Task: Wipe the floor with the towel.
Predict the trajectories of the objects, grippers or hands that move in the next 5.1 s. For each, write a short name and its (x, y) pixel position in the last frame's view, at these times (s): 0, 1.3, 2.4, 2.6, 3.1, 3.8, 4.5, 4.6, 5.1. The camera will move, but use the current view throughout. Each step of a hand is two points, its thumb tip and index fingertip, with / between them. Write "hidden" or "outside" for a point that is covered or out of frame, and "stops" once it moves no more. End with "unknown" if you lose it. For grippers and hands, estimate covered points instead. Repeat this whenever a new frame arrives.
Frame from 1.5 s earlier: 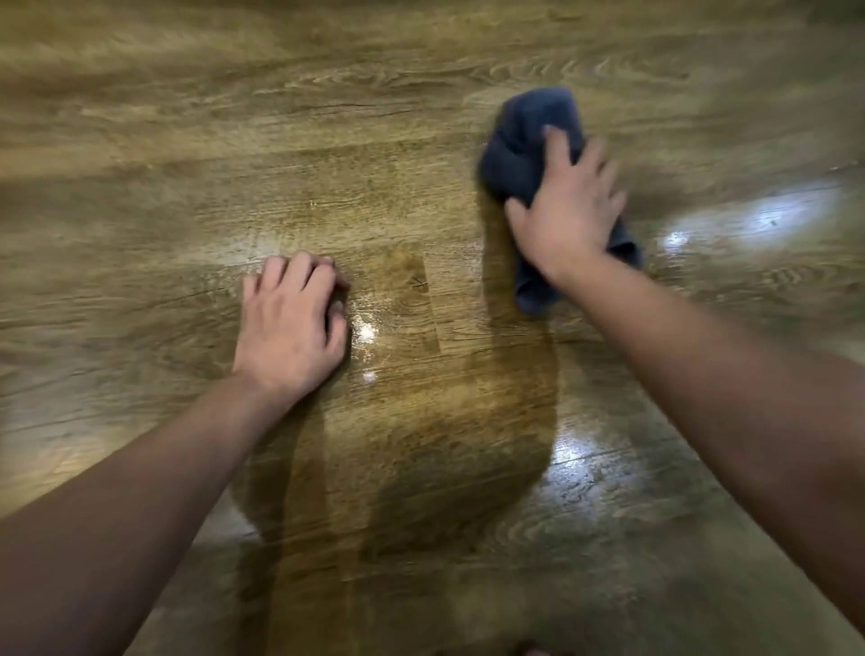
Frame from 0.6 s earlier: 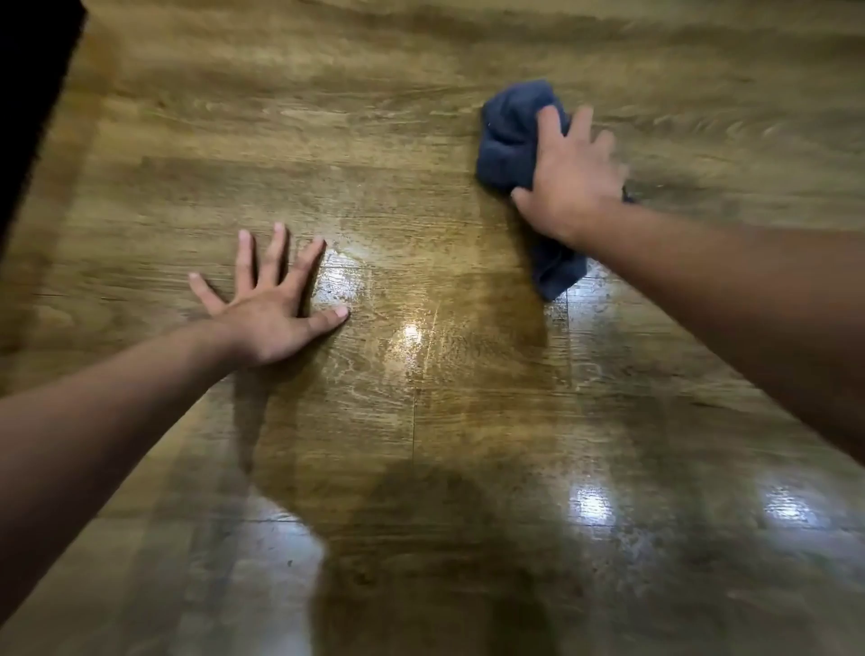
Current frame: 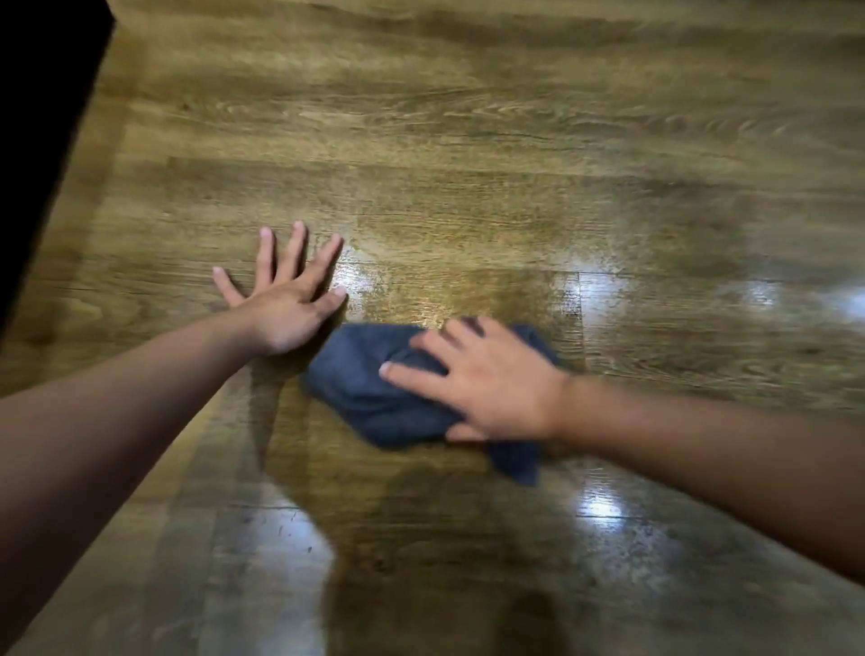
dark blue towel: (422, 387) (456, 171) (327, 415) (324, 416) (360, 263) (389, 351) (328, 475) (323, 566) (312, 205)
left hand: (344, 288)/(340, 237) (276, 270)/(269, 237) (258, 258)/(263, 251) (279, 280)/(276, 252) (259, 251)/(264, 240) (277, 299)/(256, 247) (250, 289)/(254, 258) (229, 309)/(222, 268) (146, 314)/(160, 307)
right hand: (444, 434)/(390, 357) (442, 194)/(458, 119) (338, 505)/(275, 393) (334, 476)/(262, 402) (356, 280)/(332, 202) (404, 367)/(340, 315) (346, 524)/(274, 470) (341, 595)/(268, 585) (321, 214)/(297, 145)

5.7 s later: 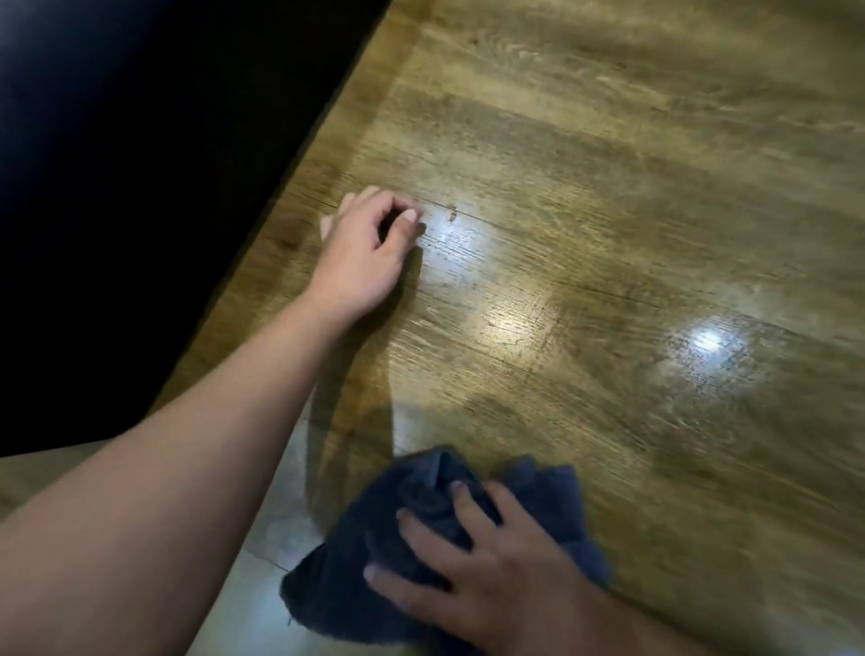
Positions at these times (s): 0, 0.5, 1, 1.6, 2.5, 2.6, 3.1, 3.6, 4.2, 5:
dark blue towel: (430, 544) (546, 156) (383, 456) (501, 150) (507, 349) (601, 295) (474, 548) outside (595, 525) (814, 497)
left hand: (411, 213)/(421, 217) (361, 193)/(382, 212) (328, 172)/(338, 202) (310, 175)/(337, 199) (358, 287)/(366, 270) (404, 352)/(411, 322) (479, 388)/(477, 351) (455, 469)/(450, 427) (528, 395)/(544, 374) (605, 290)/(602, 272)
right hand: (408, 581)/(396, 522) (540, 171)/(559, 90) (382, 484)/(332, 439) (497, 183)/(503, 97) (516, 385)/(497, 299) (618, 328)/(629, 238) (437, 572)/(433, 500) (863, 519)/outside (521, 557)/(574, 481) (739, 509)/(837, 453)

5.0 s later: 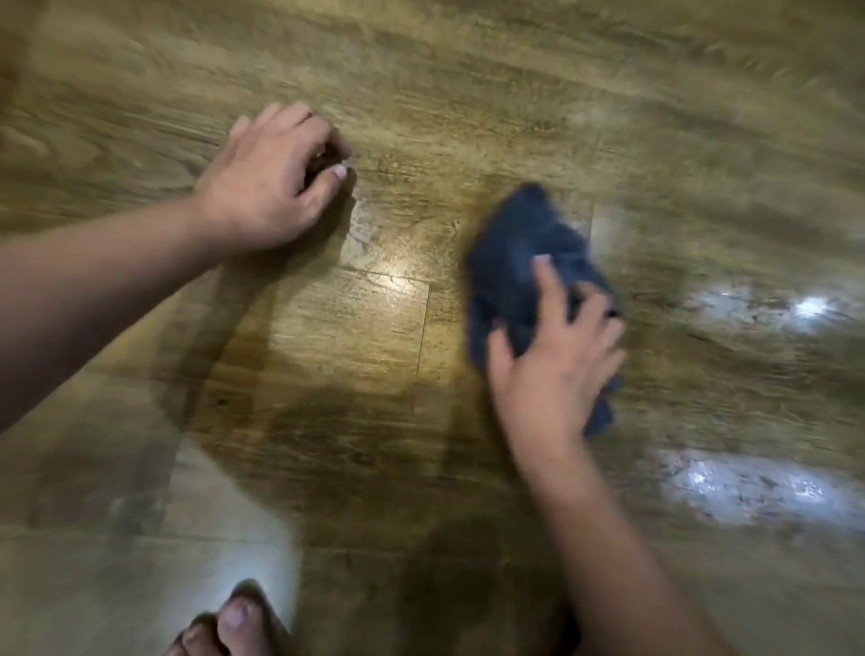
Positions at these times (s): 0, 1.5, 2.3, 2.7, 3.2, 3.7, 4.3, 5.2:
dark blue towel: (534, 300) (360, 273) (397, 33) outside (350, 17) outside outside (553, 1)
left hand: (340, 160)/(340, 146) (318, 46)/(317, 8) (314, 52)/outside (315, 51)/outside (292, 32)/(271, 3) (312, 32)/(281, 2) (451, 7)/outside (445, 42)/(435, 1)
right hand: (492, 329)/(541, 260) (366, 336)/(337, 262) (393, 95)/outside outside (350, 81)/outside outside (536, 20)/outside (551, 28)/outside

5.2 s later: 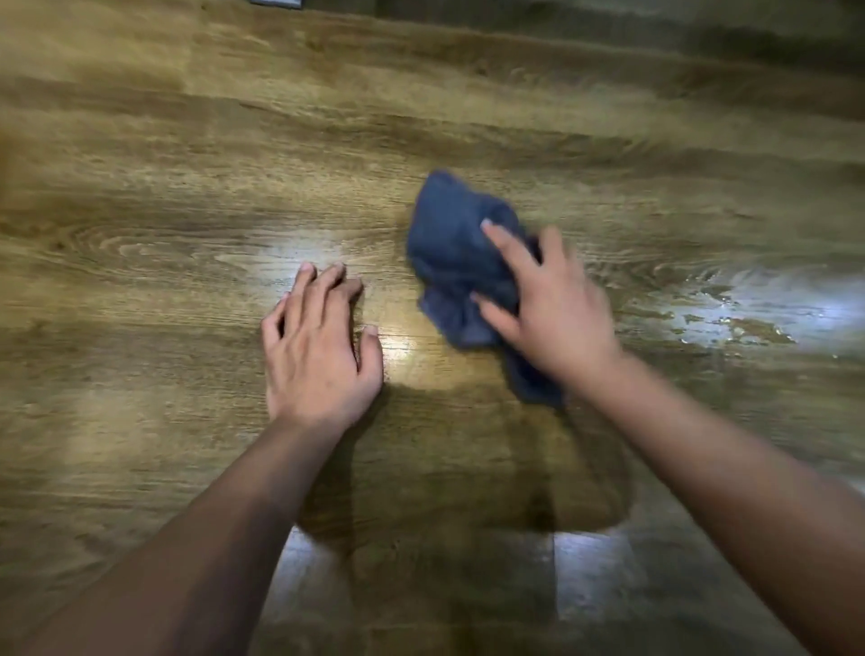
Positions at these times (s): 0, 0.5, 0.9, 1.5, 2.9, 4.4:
dark blue towel: (476, 273) (477, 302) (476, 274) (512, 247) (213, 299) (108, 217)
left hand: (367, 328)/(353, 284) (367, 331)/(353, 275) (373, 345)/(361, 280) (289, 344)/(295, 212) (130, 204)/(136, 197) outside
right hand: (478, 299)/(490, 224) (445, 356)/(481, 265) (478, 305)/(480, 219) (489, 272)/(546, 206) (198, 341)/(173, 245) (87, 254)/(59, 178)

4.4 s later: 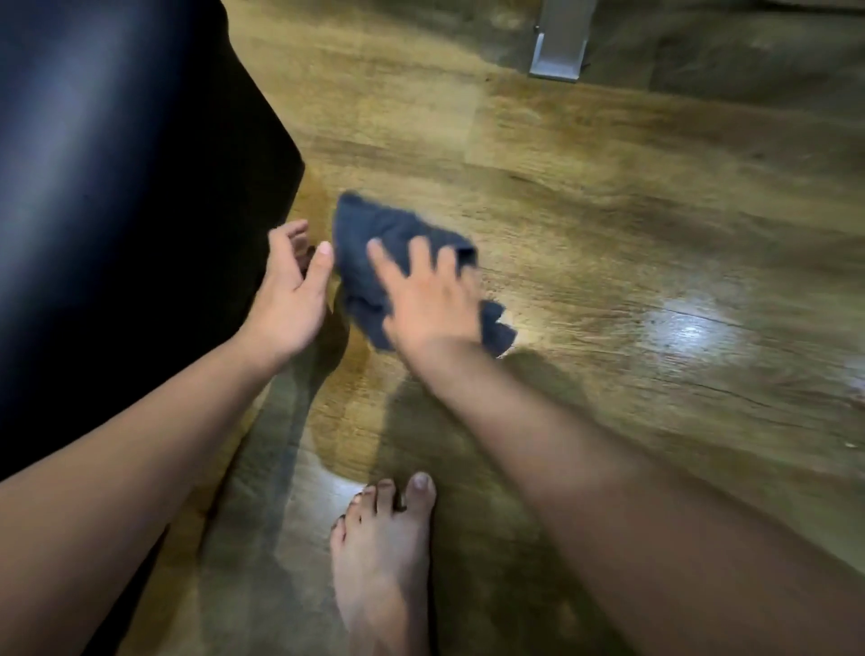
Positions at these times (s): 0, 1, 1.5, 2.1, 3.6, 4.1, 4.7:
dark blue towel: (406, 273) (681, 305) (418, 312) (695, 337) (828, 255) outside outside
left hand: (323, 245)/(304, 223) (383, 264)/(381, 247) (358, 237)/(365, 237) (556, 324)/(545, 280) (852, 208)/(822, 176) (844, 313)/(840, 272) (817, 314)/(818, 278)
right hand: (387, 301)/(381, 240) (640, 322)/(720, 279) (382, 349)/(398, 273) (677, 362)/(740, 297) (822, 242)/(856, 200) (813, 468)/outside outside

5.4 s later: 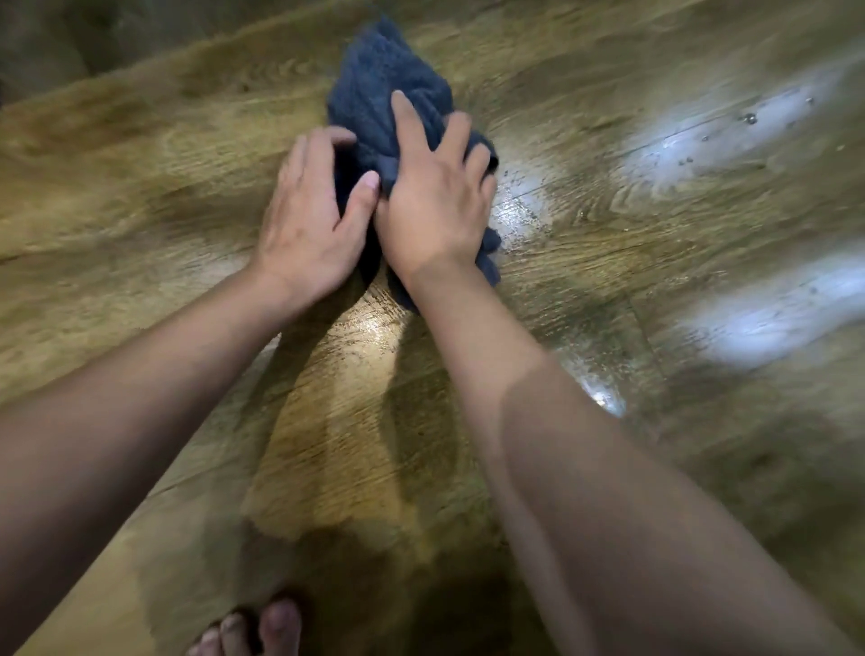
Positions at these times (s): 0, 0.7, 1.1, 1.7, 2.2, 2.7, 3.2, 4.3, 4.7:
dark blue towel: (403, 146) (677, 497) (712, 497) (558, 308) (558, 315) (338, 488) (590, 231) (443, 154) (284, 433)
left hand: (366, 176)/(349, 144) (516, 385)/(522, 296) (502, 372)/(482, 249) (443, 337)/(424, 236) (405, 318)/(399, 215) (362, 277)/(346, 183) (343, 324)/(345, 204) (293, 159)/(278, 131) (303, 145)/(295, 165)
right hand: (377, 174)/(404, 92) (656, 523)/(744, 490) (682, 482)/(783, 495) (552, 335)/(601, 264) (509, 351)/(569, 280) (339, 545)/(310, 452) (565, 259)/(625, 188) (416, 194)/(446, 100) (266, 505)/(222, 416)

